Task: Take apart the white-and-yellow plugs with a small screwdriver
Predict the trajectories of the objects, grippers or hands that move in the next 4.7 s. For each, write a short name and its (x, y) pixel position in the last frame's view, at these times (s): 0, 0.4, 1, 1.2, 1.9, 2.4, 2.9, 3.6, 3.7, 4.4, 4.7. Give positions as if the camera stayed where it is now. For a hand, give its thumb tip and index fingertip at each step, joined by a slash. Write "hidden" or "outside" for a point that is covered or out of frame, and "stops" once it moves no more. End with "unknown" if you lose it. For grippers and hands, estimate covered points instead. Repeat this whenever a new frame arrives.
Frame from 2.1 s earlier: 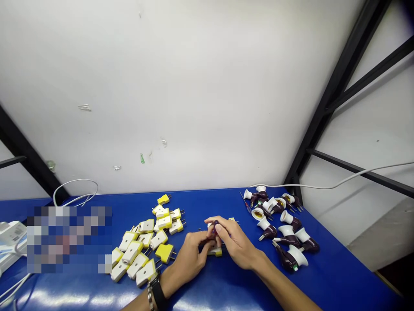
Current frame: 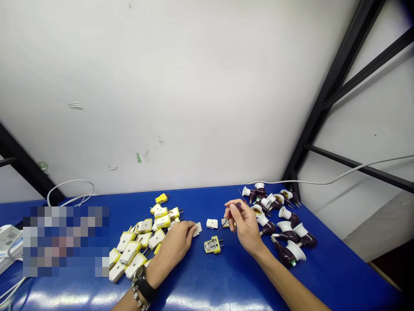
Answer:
small purple screwdriver: (232, 213) (227, 216) (234, 231) (236, 225) (244, 206) (240, 208) (226, 227) (221, 232) (220, 232) (217, 231) (215, 233)
yellow plug body: (212, 246) (212, 246) (226, 245) (230, 238) (232, 230) stops
white plug cover: (197, 229) (199, 222) (206, 216) stops
white-and-yellow plug: (162, 223) (162, 223) (162, 223) (162, 223) (163, 222) (196, 232) (216, 254) stops
left hand: (197, 224)/(198, 233) (197, 216)/(201, 222) (212, 231)/(217, 232) (205, 230)/(210, 223) (166, 225)/(170, 215) (194, 234)/(199, 227) (210, 259)/(213, 249) (213, 244)/(219, 252) (212, 243)/(218, 253) (213, 243)/(219, 251) (215, 243)/(218, 249)
right hand: (231, 203)/(225, 207) (218, 214)/(218, 225) (232, 252)/(235, 240) (236, 242)/(239, 233) (236, 201)/(229, 203) (235, 201)/(230, 202) (216, 222)/(216, 229) (212, 233)/(210, 230) (213, 232)/(210, 234) (211, 229)/(204, 225) (212, 227)/(200, 225)

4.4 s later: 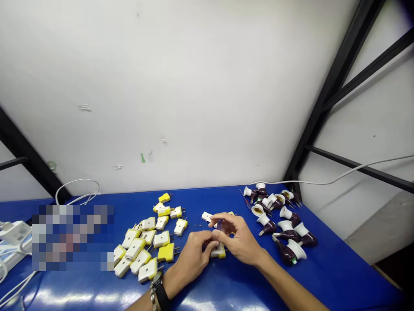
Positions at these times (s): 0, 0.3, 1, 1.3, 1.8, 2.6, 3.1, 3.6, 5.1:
small purple screwdriver: (219, 228) (217, 230) (222, 230) (223, 226) (220, 230) (226, 221) (246, 213) (240, 224) (237, 244)
white plug cover: (216, 220) (216, 220) (216, 220) (216, 220) (216, 220) (216, 220) (216, 220) (218, 221) (228, 221)
yellow plug body: (234, 228) (234, 228) (234, 228) (234, 228) (234, 228) (234, 228) (234, 228) (234, 226) (242, 223)
white plug cover: (207, 217) (207, 217) (207, 217) (207, 217) (207, 217) (207, 217) (207, 217) (212, 218) (223, 221)
white-and-yellow plug: (219, 251) (220, 251) (220, 251) (219, 251) (220, 252) (217, 250) (215, 251) (215, 251) (227, 248)
left hand: (215, 240)/(220, 248) (217, 241)/(220, 247) (218, 243)/(219, 249) (217, 241)/(219, 248) (220, 242)/(220, 243) (213, 243)/(216, 246) (193, 229)/(195, 232) (212, 226)/(213, 215) (220, 236)/(228, 224)
right hand: (213, 226)/(207, 223) (214, 224)/(203, 223) (213, 224)/(209, 224) (212, 222)/(208, 218) (211, 227)/(205, 223) (226, 209)/(222, 210) (235, 204)/(229, 202) (231, 235)/(227, 216) (232, 260)/(229, 244)

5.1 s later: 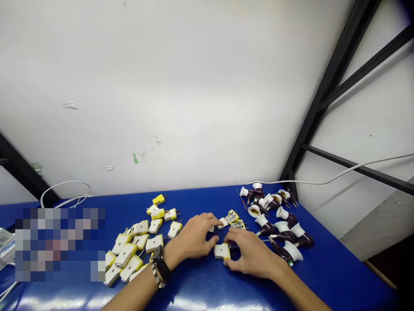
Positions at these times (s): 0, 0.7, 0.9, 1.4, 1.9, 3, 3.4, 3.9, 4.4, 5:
small purple screwdriver: (233, 246) (249, 229) (249, 228) (249, 230) (256, 212) (218, 240) (214, 240) (208, 238) (210, 234) (209, 237)
white-and-yellow plug: (223, 251) (238, 228) stops
white plug cover: (212, 229) (212, 223) (212, 224) (208, 224) stops
white-and-yellow plug: (175, 230) (175, 230) (175, 230) (175, 230) (177, 228) (210, 259) (210, 259) (209, 257) stops
left hand: (215, 239)/(224, 226) (214, 225)/(217, 219) (213, 228)/(216, 218) (221, 229)/(219, 224) (185, 227)/(183, 217) (206, 266)/(210, 249) (206, 247)/(211, 258) (207, 244)/(210, 252) (207, 244)/(211, 250) (209, 248)/(214, 250)
right hand: (228, 263)/(225, 247) (244, 232)/(240, 222) (243, 232)/(238, 219) (242, 234)/(238, 218) (251, 209)/(243, 204) (214, 238)/(212, 244) (210, 241)/(205, 247) (206, 233)/(197, 233) (205, 232)/(198, 227) (207, 228)/(197, 226)

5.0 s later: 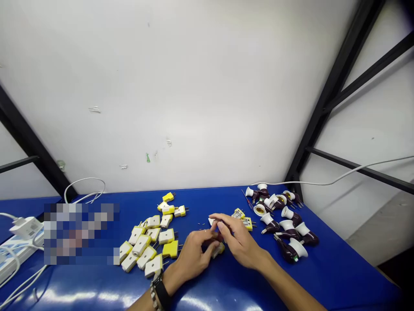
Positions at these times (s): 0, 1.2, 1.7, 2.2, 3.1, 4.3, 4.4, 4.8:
small purple screwdriver: (219, 230) (221, 227) (240, 215) (241, 215) (241, 248) (256, 224) (255, 225) (252, 230)
white-and-yellow plug: (219, 248) (219, 250) (218, 249) (218, 249) (232, 250) (240, 231) stops
white plug cover: hidden (217, 248) (212, 236) (201, 228) (223, 219) (225, 221) stops
white-and-yellow plug: (170, 249) (170, 249) (170, 249) (170, 249) hidden (171, 247) (172, 246) (206, 244)
left hand: (218, 242)/(222, 243) (220, 258)/(218, 246) (212, 241)/(214, 235) (202, 221)/(199, 232) (215, 214)/(218, 212) (169, 256)/(175, 242) (169, 258)/(176, 246) (201, 257)/(205, 241)
right hand: (217, 222)/(206, 219) (218, 222)/(215, 227) (244, 206)/(237, 207) (243, 208)/(234, 212) (236, 258)/(233, 244) (250, 223)/(242, 220) (249, 224)/(241, 220) (249, 224)/(239, 223)

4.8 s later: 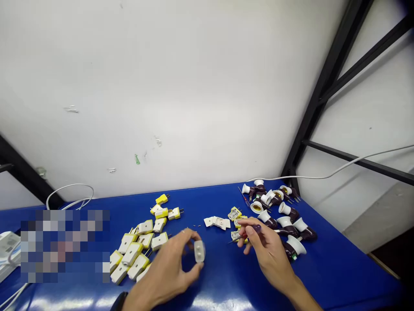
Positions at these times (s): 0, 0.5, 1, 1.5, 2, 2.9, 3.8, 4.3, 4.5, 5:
small purple screwdriver: (249, 232) (240, 238) (231, 243) (225, 242) (227, 239) (228, 238) (222, 235) stops
white-and-yellow plug: (199, 251) (212, 268) (216, 262) (218, 256) (219, 256) (221, 258) stops
left hand: (197, 262)/(200, 245) (217, 310)/(211, 264) (222, 285)/(215, 260) (220, 268)/(215, 252) (222, 268)/(216, 251) (218, 246)/(225, 255) (218, 247)/(221, 249) (218, 248)/(224, 249) (219, 247)/(221, 247) (222, 251)/(224, 245)
right hand: (245, 226)/(235, 224) (235, 232)/(228, 231) (223, 239)/(219, 241) (218, 239)/(216, 247) (221, 235)/(220, 246) (221, 234)/(219, 237) (217, 230)/(211, 227) (219, 228)/(210, 230) (216, 230)/(209, 224) (215, 233)/(209, 236)

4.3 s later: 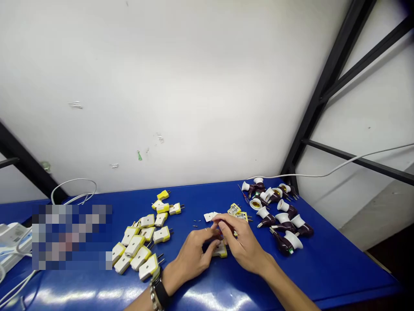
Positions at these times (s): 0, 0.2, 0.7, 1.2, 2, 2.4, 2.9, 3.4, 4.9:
small purple screwdriver: (220, 229) (219, 226) (221, 229) (221, 227) (238, 221) (234, 239) (233, 242) stops
white plug cover: hidden hidden hidden hidden (218, 246) (216, 238) (196, 231) stops
left hand: (218, 241)/(224, 242) (219, 240)/(221, 240) (221, 245)/(223, 239) (217, 240)/(220, 243) (217, 253)/(222, 241) (216, 246)/(219, 235) (197, 224)/(198, 229) (190, 225)/(194, 225) (190, 234)/(195, 232)
right hand: (220, 222)/(211, 224) (217, 223)/(209, 218) (215, 226)/(210, 230) (215, 228)/(210, 218) (231, 218)/(224, 218) (226, 237)/(221, 238) (226, 240)/(222, 245) stops

